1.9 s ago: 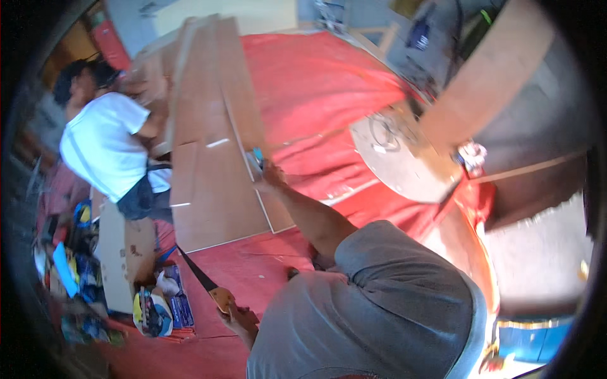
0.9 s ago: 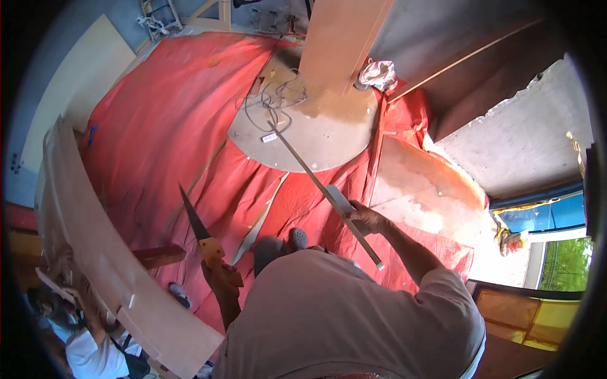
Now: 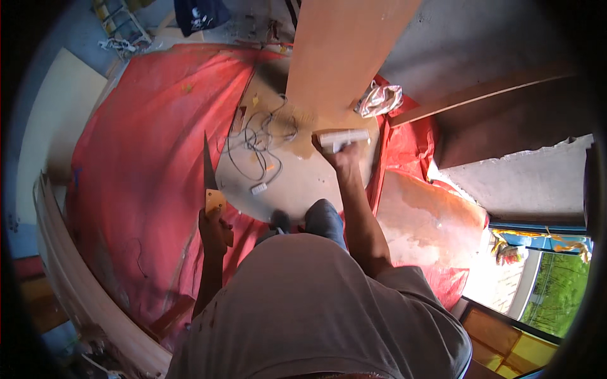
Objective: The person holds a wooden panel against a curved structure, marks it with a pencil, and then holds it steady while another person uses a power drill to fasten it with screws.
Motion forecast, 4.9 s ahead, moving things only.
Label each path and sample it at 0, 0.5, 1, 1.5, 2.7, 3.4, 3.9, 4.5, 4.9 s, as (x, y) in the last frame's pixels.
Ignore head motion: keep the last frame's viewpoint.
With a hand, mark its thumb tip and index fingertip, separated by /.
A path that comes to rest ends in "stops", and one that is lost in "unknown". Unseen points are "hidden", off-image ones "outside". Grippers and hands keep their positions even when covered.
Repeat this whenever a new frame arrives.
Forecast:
hand saw with orange handle: (212, 189) (225, 155) (235, 152) (186, 160) (128, 167) (79, 210) (58, 242) (64, 260) (64, 260)
narrow plywood strip: (330, 142) (356, 55) hidden hidden hidden hidden hidden (264, 87) (264, 87)
small pale metal try square: (347, 137) (306, 131) (261, 126) (218, 124) (123, 158) (73, 206) (55, 243) (63, 264) (64, 259)
left hand: (217, 206)/(215, 207) (242, 164)/(237, 169) (252, 156)/(249, 163) (190, 178)/(203, 170) (152, 280)/(158, 288) (87, 269)/(88, 273) (98, 295)/(101, 301) (88, 252)/(92, 259) (87, 251)/(92, 259)
right hand: (351, 124)/(338, 115) (344, 52)/(346, 49) (303, 57)/(305, 54) (217, 121)/(215, 137) (121, 165)/(125, 168) (75, 211)/(77, 208) (56, 242)/(56, 241) (61, 259)/(63, 264) (60, 251)/(60, 258)

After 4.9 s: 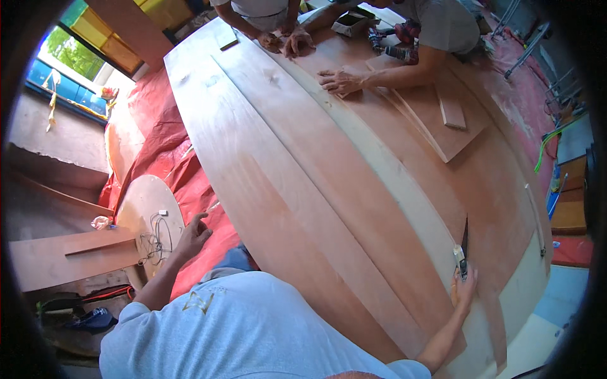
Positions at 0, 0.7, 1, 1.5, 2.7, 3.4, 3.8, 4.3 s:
left hand: (210, 230)/(206, 214) (220, 148)/(224, 133) (231, 139)/(238, 124) (235, 133)/(258, 104) (311, 76)/(308, 74) (309, 77)/(308, 75) (309, 78)/(310, 66) (292, 77)/(286, 61)
right hand: (457, 276)/(468, 262) (335, 249)/(350, 242) (309, 209)/(325, 202) (306, 187)/(324, 179) (373, 122)/(387, 119) stops

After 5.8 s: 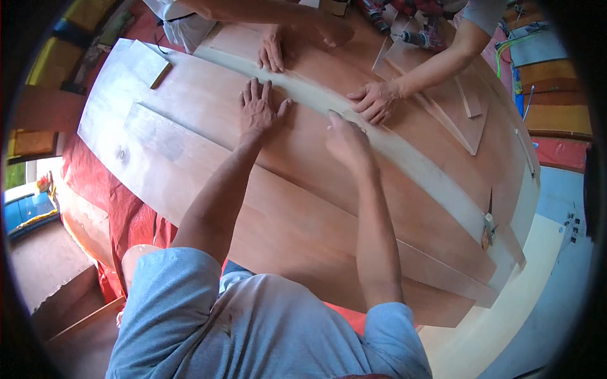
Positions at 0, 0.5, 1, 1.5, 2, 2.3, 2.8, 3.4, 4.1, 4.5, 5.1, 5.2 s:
left hand: (289, 98)/(265, 77) (283, 97)/(264, 78) (279, 96)/(259, 76) (280, 94)/(263, 74) (342, 327)/(373, 337) unknown
right hand: (333, 125)/(333, 118) (322, 112)/(332, 99) (412, 221)/(429, 222) (408, 221)/(422, 222) (412, 218)/(423, 219) (413, 214)/(423, 214) stops

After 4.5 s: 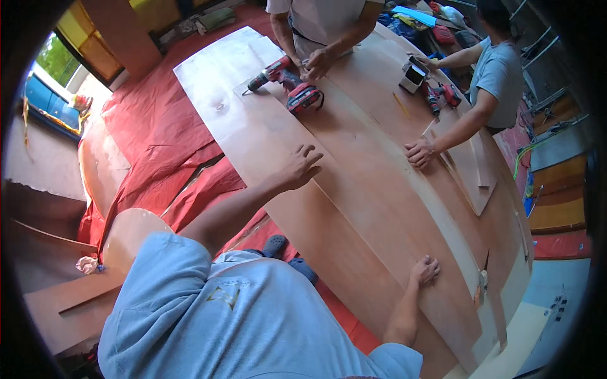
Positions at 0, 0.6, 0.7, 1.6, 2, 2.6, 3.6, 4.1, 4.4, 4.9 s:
small dark screw: hidden hidden hidden (375, 79) (375, 79) (375, 79) (375, 79) (375, 79) (382, 82) (379, 114)
right hand: (428, 254)/(437, 257) (427, 257)/(436, 260) (427, 258)/(437, 261) (427, 258)/(437, 261) (428, 258)/(436, 261) (427, 258)/(437, 260) (376, 82)/(380, 78) (398, 89)/(398, 89) (388, 88)/(392, 88) (391, 124)/(393, 126)

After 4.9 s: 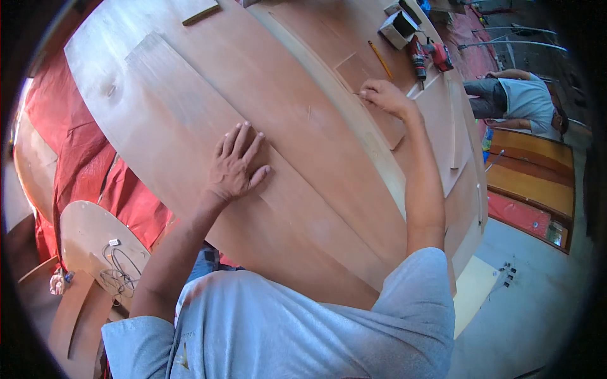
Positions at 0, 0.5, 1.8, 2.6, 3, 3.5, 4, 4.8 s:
small dark screw: (357, 93) (355, 101) (344, 90) (349, 92) (351, 89) (363, 70) (373, 55) (373, 55)
right hand: (362, 88)/(363, 89) (359, 97)/(364, 97) (347, 87)/(350, 82) (348, 85)/(358, 80) (348, 87)/(359, 85) (362, 70)/(367, 73) (374, 88)/(389, 78) (366, 118)/(379, 88)

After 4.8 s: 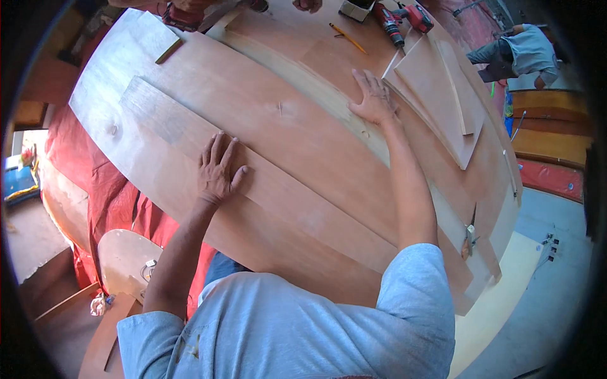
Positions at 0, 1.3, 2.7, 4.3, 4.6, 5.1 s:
left hand: (245, 165)/(234, 136) (332, 107)/(338, 83) (330, 131)/(337, 119) (317, 120)/(321, 110) (329, 129)/(334, 118) (334, 129)/(335, 119)
right hand: (353, 101)/(357, 67) (369, 193)/(386, 185) stops

